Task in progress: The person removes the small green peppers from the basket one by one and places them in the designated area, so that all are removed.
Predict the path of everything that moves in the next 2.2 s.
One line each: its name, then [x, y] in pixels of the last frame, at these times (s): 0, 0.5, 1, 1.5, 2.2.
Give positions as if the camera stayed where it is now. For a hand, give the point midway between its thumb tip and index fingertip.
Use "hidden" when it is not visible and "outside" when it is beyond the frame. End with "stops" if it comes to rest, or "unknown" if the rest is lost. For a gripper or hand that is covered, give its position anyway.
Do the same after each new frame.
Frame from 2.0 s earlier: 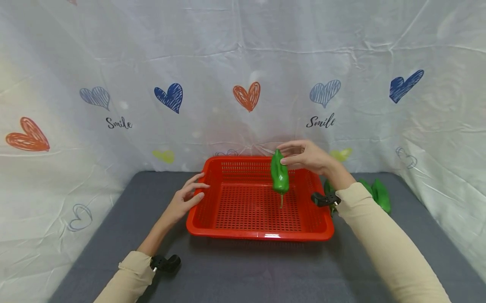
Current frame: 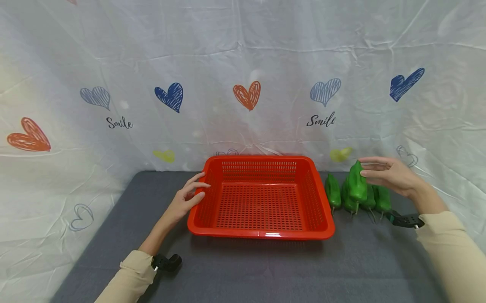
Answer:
small green pepper: [357, 184] [381, 190] [398, 195] [401, 199] [400, 200]
right hand: [360, 168] [385, 174] [399, 180] [402, 186] [402, 187]

